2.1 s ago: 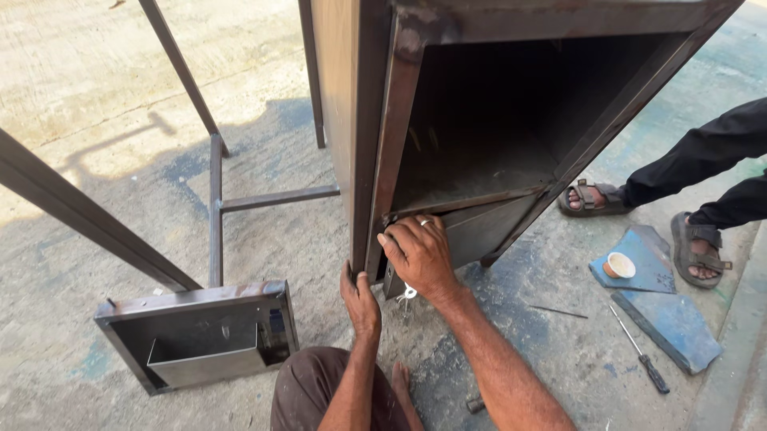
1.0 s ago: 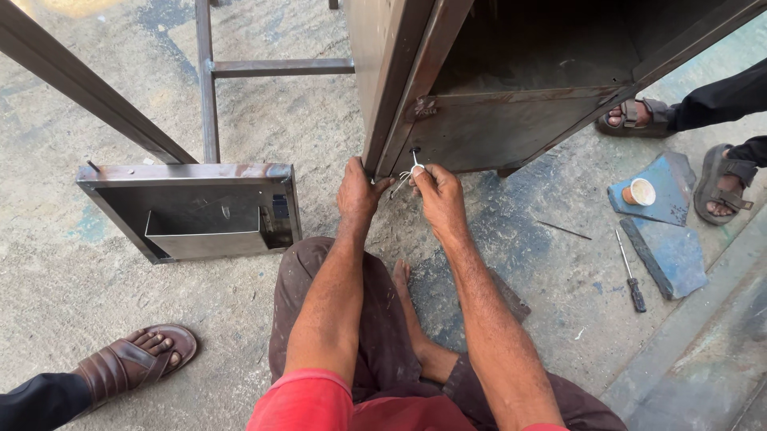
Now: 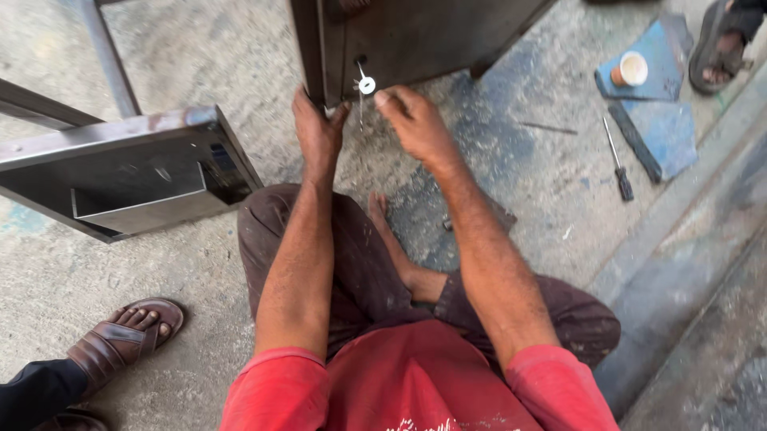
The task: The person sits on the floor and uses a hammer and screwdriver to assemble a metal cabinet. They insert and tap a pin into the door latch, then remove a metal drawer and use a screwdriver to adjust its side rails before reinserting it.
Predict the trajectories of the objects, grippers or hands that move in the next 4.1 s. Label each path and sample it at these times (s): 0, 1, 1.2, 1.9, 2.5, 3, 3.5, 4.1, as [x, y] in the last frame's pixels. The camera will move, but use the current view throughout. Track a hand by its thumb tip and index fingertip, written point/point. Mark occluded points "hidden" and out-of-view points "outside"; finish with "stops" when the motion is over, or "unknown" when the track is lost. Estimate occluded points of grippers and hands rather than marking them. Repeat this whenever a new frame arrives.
metal cabinet door with lock: [431, 34] outside outside outside stops
silver keys on a string: [367, 85] [369, 30] [367, 24] [383, 36] stops
ball-peen hammer with red handle: [449, 224] outside outside outside outside outside [407, 2] [516, 73]
left hand: [352, 90]/[298, 64] [369, 25]/[373, 37] [370, 23]/[376, 35] [324, 19]/[312, 18] [307, 46]/[320, 27] [295, 72]/[316, 50] [300, 54]/[310, 41] [381, 76]/[313, 28]
right hand: [380, 95]/[383, 103] [468, 38]/[470, 3] [426, 4]/outside [465, 6]/outside [460, 40]/[467, 6] [447, 66]/[453, 30] [441, 63]/[445, 29] [522, 121]/[527, 89]

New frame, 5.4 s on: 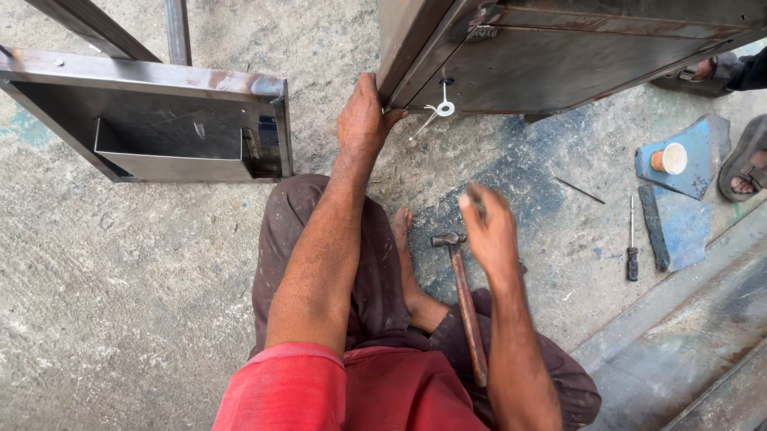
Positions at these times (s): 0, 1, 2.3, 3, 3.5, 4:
metal cabinet door with lock: [557, 69] [520, 95] [593, 118] [740, 107] stops
silver keys on a string: [445, 108] [459, 113] hidden hidden hidden hidden
ball-peen hammer with red handle: [465, 305] [465, 305] [465, 305] [465, 305] [447, 222] [497, 286]
left hand: [413, 111]/[378, 76] [404, 118]/[371, 84] [394, 95]/[364, 55] [447, 128]/[437, 99] [527, 89]/[528, 77] [447, 112]/[463, 83]
right hand: [464, 199]/[471, 186] [430, 116]/[426, 121] [512, 214]/[509, 204] [601, 210]/[603, 203] [426, 231]/[433, 227] [489, 270]/[496, 264]

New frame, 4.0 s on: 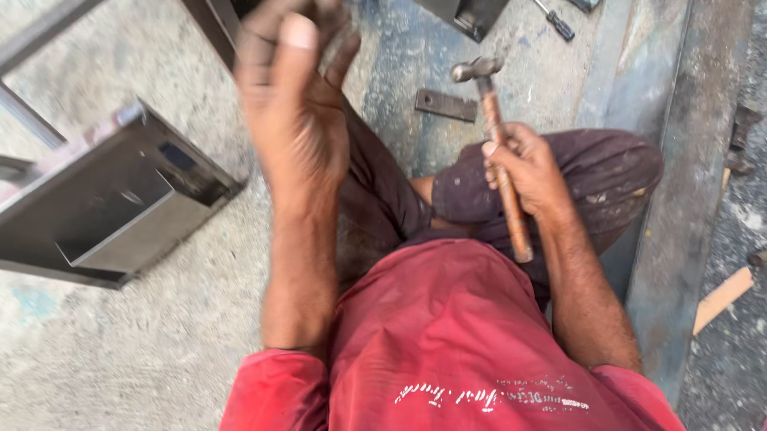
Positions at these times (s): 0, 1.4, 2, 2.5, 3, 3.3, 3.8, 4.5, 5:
metal cabinet door with lock: [467, 12] outside outside outside outside outside outside outside outside
silver keys on a string: hidden hidden [400, 63] [256, 65] [222, 49] [210, 41] [203, 52] [428, 37] [447, 29]
ball-peen hammer with red handle: [500, 150] [492, 58] stops
left hand: [301, 20]/outside outside outside [207, 43]/[160, 45] outside/[93, 3] [138, 4]/[69, 14] [135, 8]/[74, 28] outside outside
right hand: [488, 147]/[490, 138] [500, 43]/[514, 10] [395, 106]/[395, 80] [252, 96]/[251, 100] [211, 83]/[220, 90] [197, 76]/[208, 82] [193, 89]/[203, 94] [418, 58]/[403, 63] outside

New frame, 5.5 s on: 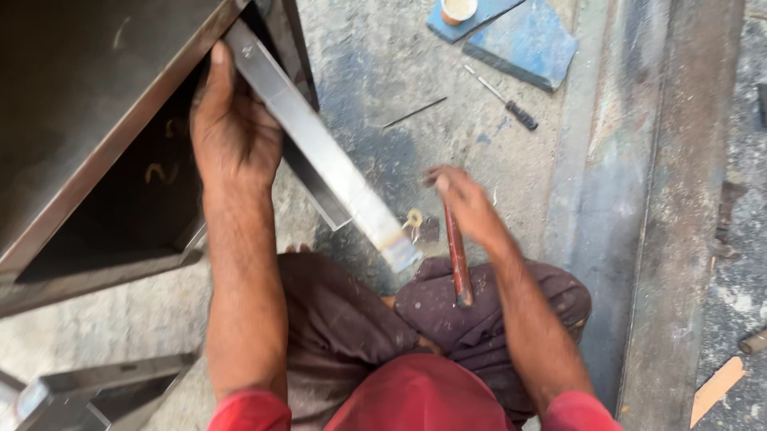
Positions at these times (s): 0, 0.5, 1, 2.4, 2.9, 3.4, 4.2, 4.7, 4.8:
metal cabinet door with lock: [324, 156] [330, 167] [356, 164] [360, 160] [355, 164] [345, 164] [330, 155] [318, 146] [316, 145]
black-handled screwdriver: [502, 99] [505, 103] [569, 4] outside outside outside outside outside outside
left hand: [217, 61]/[237, 51] [236, 65]/[257, 53] [261, 53]/[274, 51] [274, 67]/[289, 59] [271, 71]/[285, 62] [261, 72]/[275, 62] [250, 61]/[263, 48] [240, 52]/[253, 47] [240, 53]/[252, 47]
right hand: [440, 181]/[428, 173] [505, 126]/[521, 118] [604, 8]/outside outside outside outside outside outside outside

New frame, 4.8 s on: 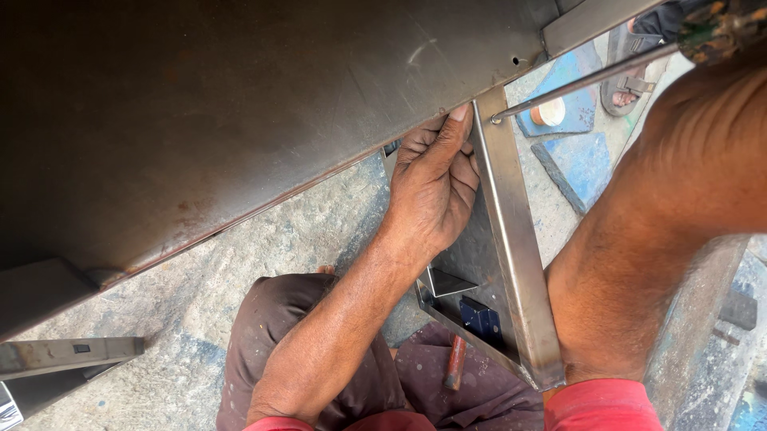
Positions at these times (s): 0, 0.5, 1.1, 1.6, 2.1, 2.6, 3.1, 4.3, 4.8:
metal cabinet door with lock: [495, 245] [494, 233] [482, 227] [477, 221] [477, 222] [491, 227] [499, 223] hidden hidden
black-handled screwdriver: [653, 55] [659, 51] [610, 62] [602, 83] [537, 269] stops
small metal hinge pin: [495, 120] [495, 120] [495, 120] [495, 120] [495, 120] [483, 82] [499, 85] hidden hidden
left hand: [456, 115]/[478, 118] [448, 107]/[469, 110] [435, 89]/[456, 93] [423, 81]/[445, 80] [430, 78]/[452, 79] [443, 78]/[463, 79] [454, 78]/[478, 74] unknown
right hand: [708, 50]/[720, 39] [712, 45]/[734, 13] [641, 74]/[641, 55] [609, 129]/[610, 117] [541, 231]/[561, 213] [476, 97]/[496, 78] [489, 103]/[511, 80] unknown

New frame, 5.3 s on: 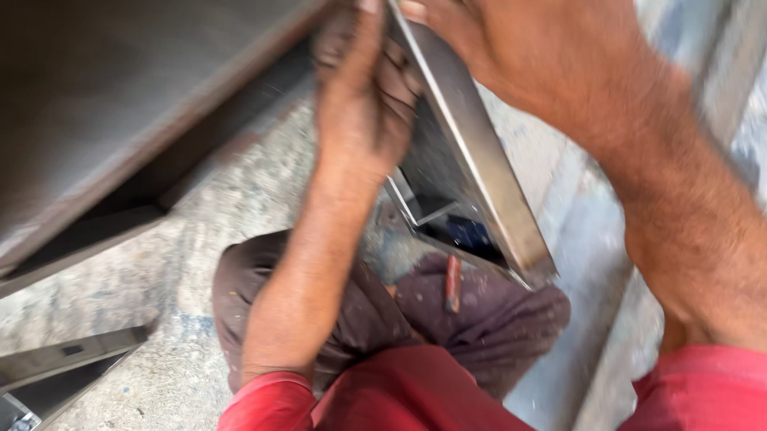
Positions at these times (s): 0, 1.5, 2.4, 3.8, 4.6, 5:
metal cabinet door with lock: [461, 162] [468, 134] [480, 117] [494, 120] [472, 131] [469, 133]
left hand: [370, 13]/[389, 19] outside outside outside [348, 17]/outside [332, 8]/outside
right hand: [453, 23]/[455, 0] outside [487, 222]/[518, 190] [525, 219]/[543, 182] [524, 231]/[551, 176] [523, 237]/[547, 184]

